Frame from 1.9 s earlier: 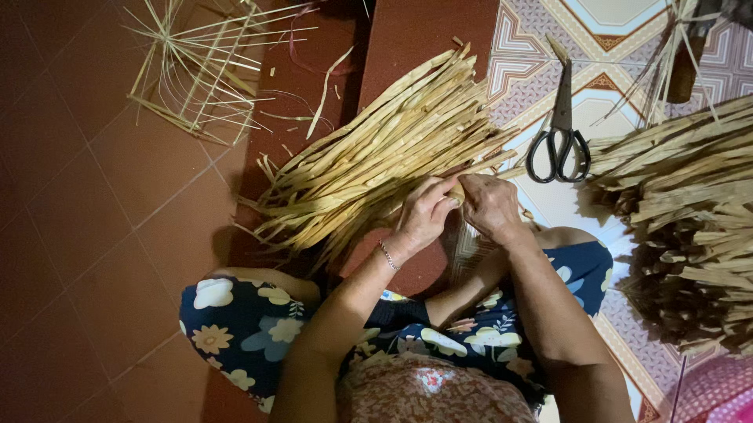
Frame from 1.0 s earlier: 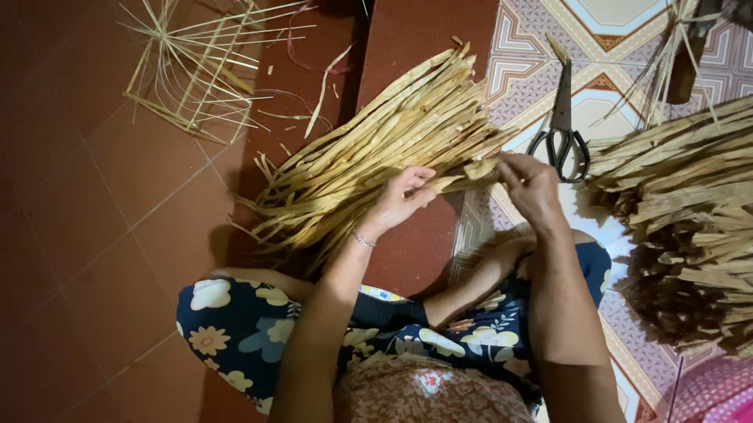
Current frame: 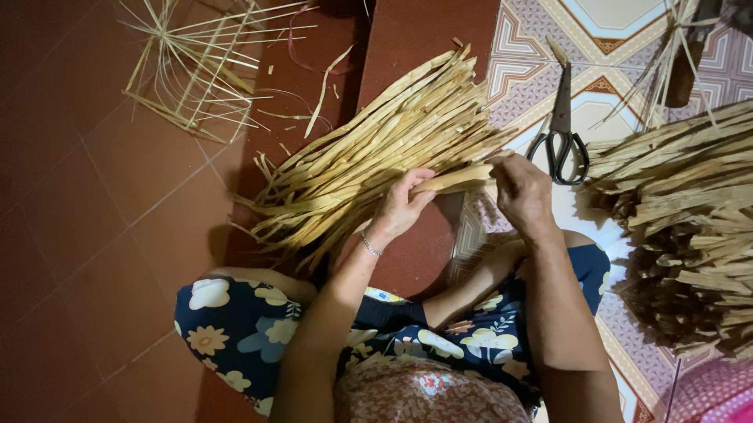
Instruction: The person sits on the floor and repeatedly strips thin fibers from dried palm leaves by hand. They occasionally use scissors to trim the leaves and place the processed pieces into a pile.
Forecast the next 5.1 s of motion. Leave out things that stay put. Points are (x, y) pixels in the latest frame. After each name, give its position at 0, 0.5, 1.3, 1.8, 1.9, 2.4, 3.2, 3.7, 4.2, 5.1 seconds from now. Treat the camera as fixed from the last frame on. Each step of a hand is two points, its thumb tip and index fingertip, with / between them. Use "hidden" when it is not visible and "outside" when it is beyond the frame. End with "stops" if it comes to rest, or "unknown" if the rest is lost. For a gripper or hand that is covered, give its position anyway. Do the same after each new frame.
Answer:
left hand: (433, 191)/(432, 173) (425, 172)/(429, 174) (428, 185)/(432, 182) (425, 178)/(424, 177) (425, 181)/(423, 166) (442, 203)/(444, 203) (452, 199)/(451, 186) (443, 193)/(450, 182) (436, 196)/(437, 182) (429, 196)/(433, 204)
right hand: (497, 166)/(490, 161) (487, 183)/(488, 179) (477, 183)/(474, 184) (463, 195)/(462, 184) (465, 194)/(464, 188) (472, 185)/(471, 185) (455, 193)/(462, 195) (466, 186)/(465, 182) (472, 176)/(462, 158) (493, 183)/(483, 186)

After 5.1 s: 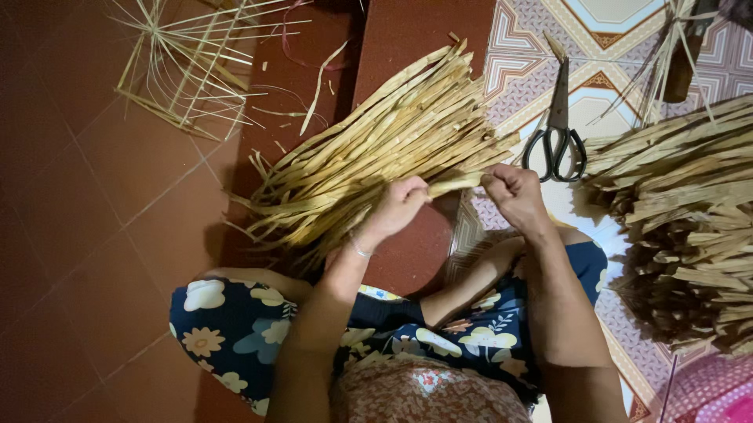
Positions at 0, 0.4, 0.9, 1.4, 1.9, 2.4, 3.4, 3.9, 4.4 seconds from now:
dried palm leaf strip: (453, 183) (441, 177) (452, 185) (458, 187) (456, 193) (454, 197) (440, 178) (734, 88) (752, 117)
left hand: (425, 194)/(428, 202) (418, 175)/(414, 164) (437, 192)/(432, 205) (447, 205)/(451, 210) (451, 211)/(453, 182) (452, 202)/(450, 189) (349, 171)/(351, 170) (379, 172)/(380, 166) (412, 203)/(414, 200)
right hand: (488, 180)/(478, 182) (460, 190)/(459, 179) (468, 178)/(470, 176) (468, 177)/(470, 173) (462, 185)/(463, 176) (455, 193)/(456, 183) (488, 187)/(500, 177) (708, 159)/(701, 165) (707, 170)/(706, 177)

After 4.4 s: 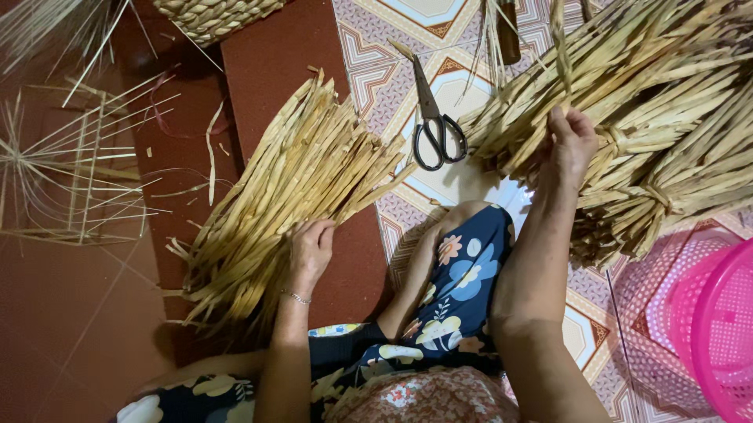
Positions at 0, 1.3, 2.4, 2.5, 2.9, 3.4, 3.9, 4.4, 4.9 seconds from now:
dried palm leaf strip: (562, 59) (489, 38) stops
dried palm leaf strip: (353, 209) (346, 208) (361, 179) (363, 178) (382, 187) (397, 196) (351, 198) (357, 196) (345, 197)
left hand: (329, 229)/(330, 225) (330, 226)/(330, 223) (366, 176)/(378, 185) (366, 177)/(377, 186) (382, 198)/(390, 214) (379, 246)/(385, 258) (336, 217)/(334, 213) (341, 208)/(341, 207) (324, 216)/(324, 207)
right hand: (556, 110)/(558, 116) (530, 109)/(543, 100) (369, 150)/(361, 152) (371, 147)/(357, 147) (397, 118)/(389, 129) (446, 93)/(432, 102) (538, 97)/(537, 101) (546, 158)/(546, 138) (415, 167)/(362, 153)

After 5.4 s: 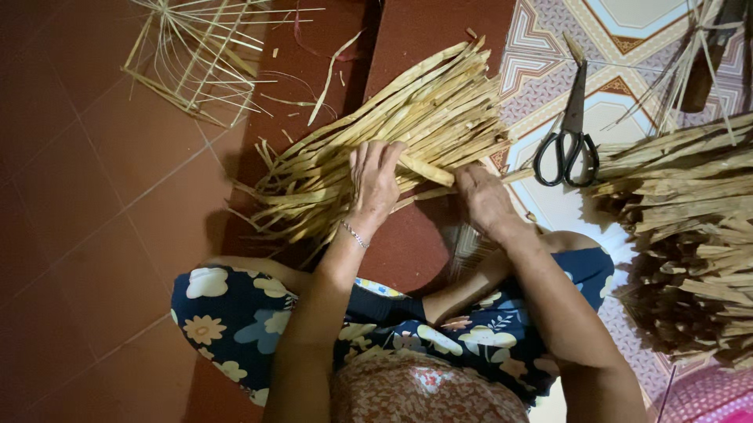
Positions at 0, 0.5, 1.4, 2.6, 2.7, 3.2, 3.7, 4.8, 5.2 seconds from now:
dried palm leaf strip: (426, 170) (436, 172) (437, 175) (452, 193) (451, 192) (446, 183) (436, 180) (443, 184) (443, 180)
left hand: (387, 159)/(402, 145) (423, 182)/(422, 179) (430, 182)/(423, 175) (453, 198)/(450, 183) (448, 194)/(445, 186) (423, 199)/(423, 188) (417, 181)/(420, 167) (426, 187)/(425, 192) (428, 183)/(428, 176)
right hand: (468, 187)/(457, 173) (477, 181)/(462, 174) (455, 191)/(457, 184) (457, 195)/(460, 185) (457, 196)/(458, 188) (499, 174)/(496, 162) (471, 190)/(463, 176) (465, 184)/(461, 165) (466, 184)/(462, 164)

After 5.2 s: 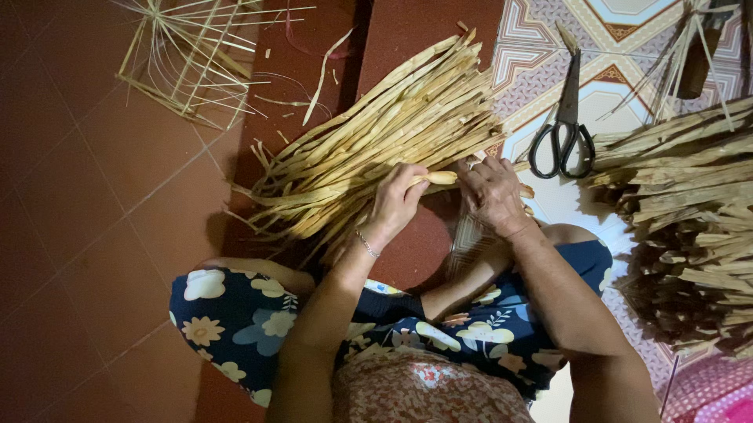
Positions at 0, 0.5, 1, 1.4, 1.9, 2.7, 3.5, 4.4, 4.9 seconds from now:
dried palm leaf strip: (440, 177) (450, 188) (446, 195) (444, 182) (445, 175) (425, 179) (443, 183) (447, 190) (445, 194)
left hand: (425, 181)/(424, 175) (445, 201)/(442, 177) (446, 204)/(443, 192) (423, 187)/(427, 179) (397, 191)/(400, 184) (400, 176)/(408, 162) (424, 187)/(418, 197) (443, 200)/(445, 181) (440, 192)/(439, 187)
right hand: (462, 181)/(458, 161) (461, 181)/(457, 162) (456, 200)/(451, 184) (459, 195)/(458, 174) (519, 161)/(525, 160) (460, 185)/(462, 181) (461, 183)/(456, 172) (458, 192)/(453, 177) (453, 197)/(450, 185)

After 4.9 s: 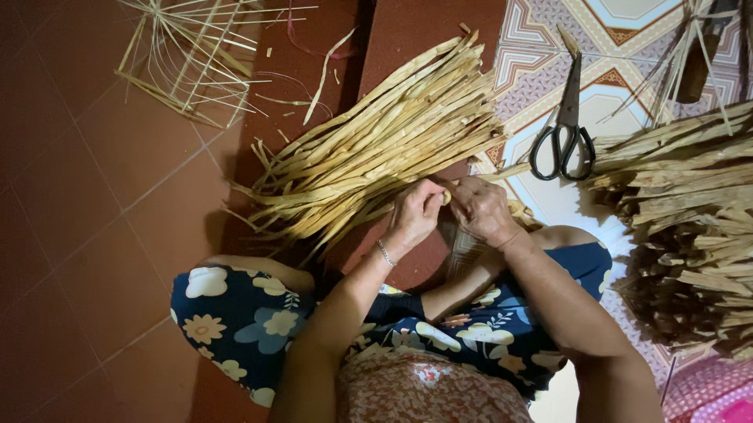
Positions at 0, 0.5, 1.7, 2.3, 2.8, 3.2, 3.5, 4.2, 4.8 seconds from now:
dried palm leaf strip: (445, 196) (442, 178) outside hidden hidden hidden hidden hidden hidden
dried palm leaf strip: hidden hidden (434, 196) (438, 186) (464, 193) (471, 200) (474, 186) (468, 208) (460, 218)
left hand: (440, 194)/(439, 189) (377, 179)/(382, 164) (404, 184)/(409, 173) (419, 192)/(422, 195) (445, 206)/(444, 191) (486, 171)/(498, 178) (495, 163)/(503, 177) (510, 159)/(505, 181) (501, 171)/(494, 190)
right hand: (453, 199)/(450, 188) (482, 190)/(483, 174) (741, 174)/outside (615, 152)/(620, 145) (539, 131)/(528, 130) (520, 143)/(516, 150) (536, 145)/(516, 134) (514, 144)/(505, 145) (514, 148)/(506, 149)

